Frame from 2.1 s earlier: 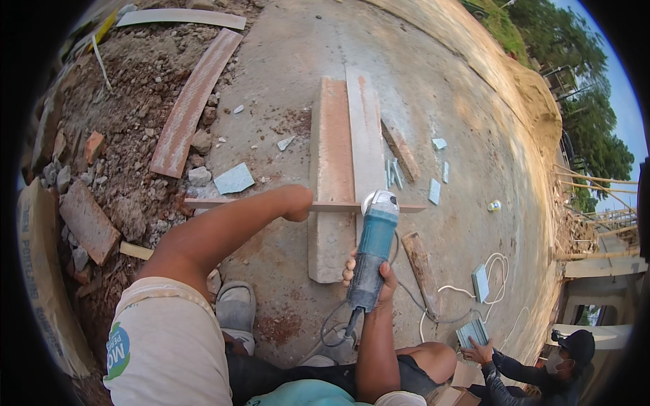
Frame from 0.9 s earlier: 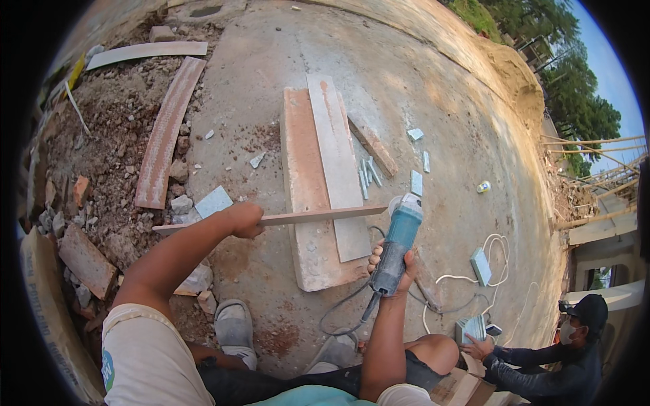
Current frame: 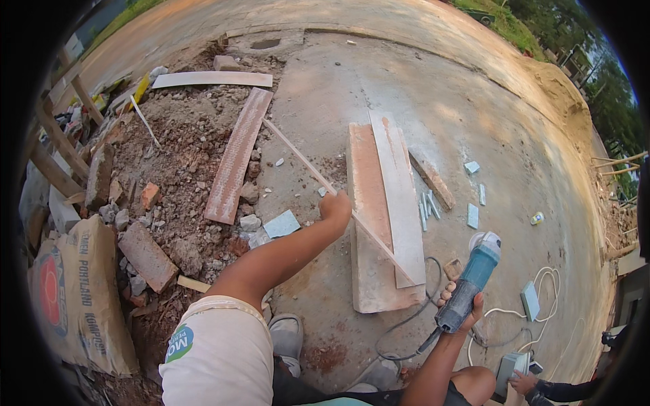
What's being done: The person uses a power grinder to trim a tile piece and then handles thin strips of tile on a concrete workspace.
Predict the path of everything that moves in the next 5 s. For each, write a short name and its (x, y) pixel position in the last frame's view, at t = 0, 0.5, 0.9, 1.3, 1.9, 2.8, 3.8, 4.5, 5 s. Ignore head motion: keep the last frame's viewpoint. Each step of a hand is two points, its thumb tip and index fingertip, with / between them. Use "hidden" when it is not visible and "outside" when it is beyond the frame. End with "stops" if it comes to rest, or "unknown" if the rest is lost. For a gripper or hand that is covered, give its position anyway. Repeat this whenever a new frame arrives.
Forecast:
teal angle grinder: (471, 279) (473, 280) (473, 279) (468, 285) (458, 289) (402, 271) (422, 279) (406, 294) (368, 291)
long narrow tile strip, white face and reddish back: (343, 203) (347, 209) (346, 220) (346, 222) (358, 226) (395, 225) (374, 227) (359, 238) (358, 241)
left hand: (340, 196)/(334, 199) (352, 201)/(349, 214) (278, 226)/(290, 199) (286, 204)/(293, 192) (335, 232)/(322, 228) (408, 268)/(401, 257) (358, 243)/(347, 216) (321, 254)/(320, 247) (325, 257)/(323, 250)
right hand: (484, 295)/(456, 277) (485, 298)/(456, 277) (486, 299)/(457, 277) (481, 307)/(452, 283) (465, 312)/(439, 289) (381, 298)/(387, 282) (403, 293)/(409, 285) (401, 314)/(389, 306) (364, 310)/(355, 307)

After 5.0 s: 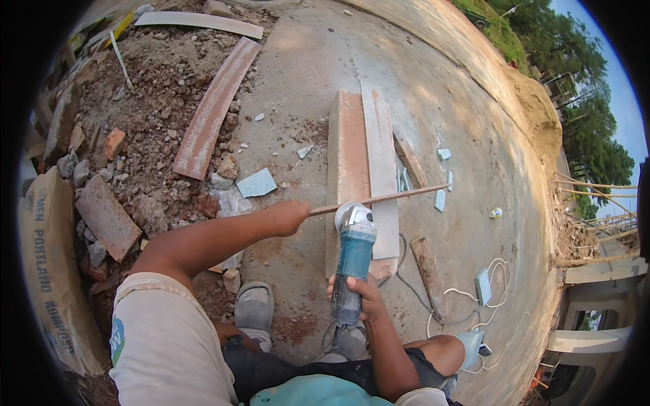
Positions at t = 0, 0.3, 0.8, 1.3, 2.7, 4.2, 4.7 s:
teal angle grinder: (352, 260) (352, 257) (363, 253) (376, 251) (362, 257) (407, 250) (413, 250)
left hand: (300, 222)/(298, 214) (296, 219)/(299, 215) (297, 223)/(297, 215) (285, 224)/(285, 217) (272, 223)/(274, 218) (252, 225)/(252, 218) (239, 227)/(240, 218)
right hand: (350, 280)/(336, 276) (347, 277)/(336, 273) (360, 270)/(346, 268) (371, 266)/(357, 264) (360, 275)/(346, 271) (405, 259)/(387, 258) (413, 257)/(394, 256)

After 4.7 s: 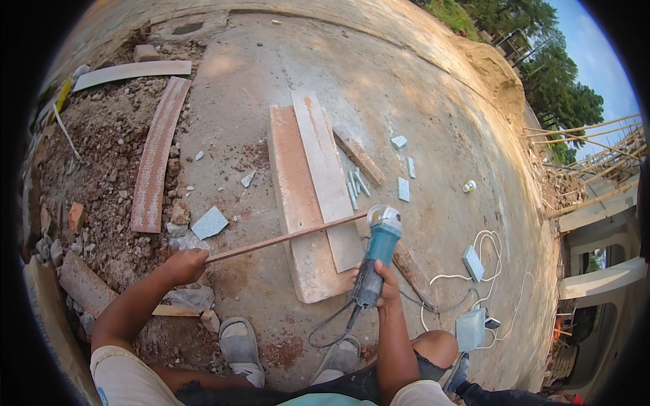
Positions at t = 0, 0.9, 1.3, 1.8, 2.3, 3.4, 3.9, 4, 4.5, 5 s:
teal angle grinder: (378, 254) (385, 252) (385, 252) (396, 247) (391, 249) (352, 266) (357, 264) (356, 265) (332, 274) (357, 264)
long narrow tile strip, white face and reddish back: (283, 239) (285, 238) (286, 237) (289, 236) stops
left hand: (204, 269)/(202, 260) (203, 268)/(200, 261) (202, 268)/(199, 261) (201, 269)/(198, 261) (202, 267)/(199, 260) (228, 259)/(226, 251) stops
right hand: (379, 262)/(360, 264) (387, 259)/(366, 261) (385, 259)/(366, 260) (400, 254)/(378, 254) (392, 253)/(372, 254) (349, 280)/(335, 279) (356, 275)/(340, 276) (354, 277)/(339, 277) (329, 293)/(319, 286) (356, 275)/(343, 274)

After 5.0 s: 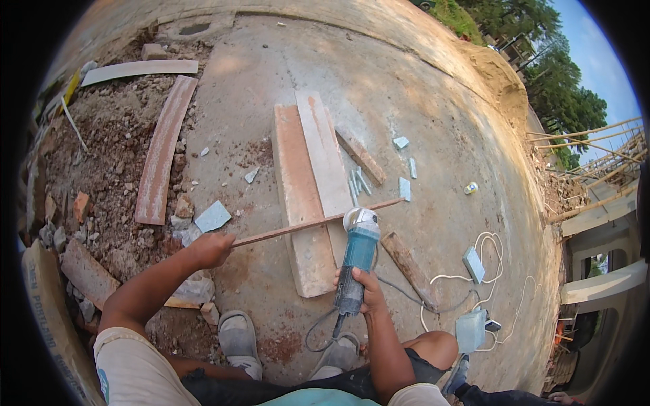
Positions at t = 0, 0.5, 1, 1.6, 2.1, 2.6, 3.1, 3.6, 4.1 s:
teal angle grinder: (356, 259) (378, 252) (397, 247) (399, 252) (347, 271) (308, 282) (302, 286) (303, 287) (318, 278)
left hand: (229, 253)/(227, 245) (215, 260)/(214, 250) (203, 265)/(201, 257) (247, 253)/(246, 241) (241, 251)/(231, 246) stops
right hand: (355, 269)/(343, 269) (377, 258)/(360, 261) (400, 249)/(381, 250) (405, 257)/(384, 254) (348, 294)/(331, 282) (310, 305)/(298, 299) (304, 313)/(293, 305) (303, 311)/(293, 305) (317, 299)/(305, 295)

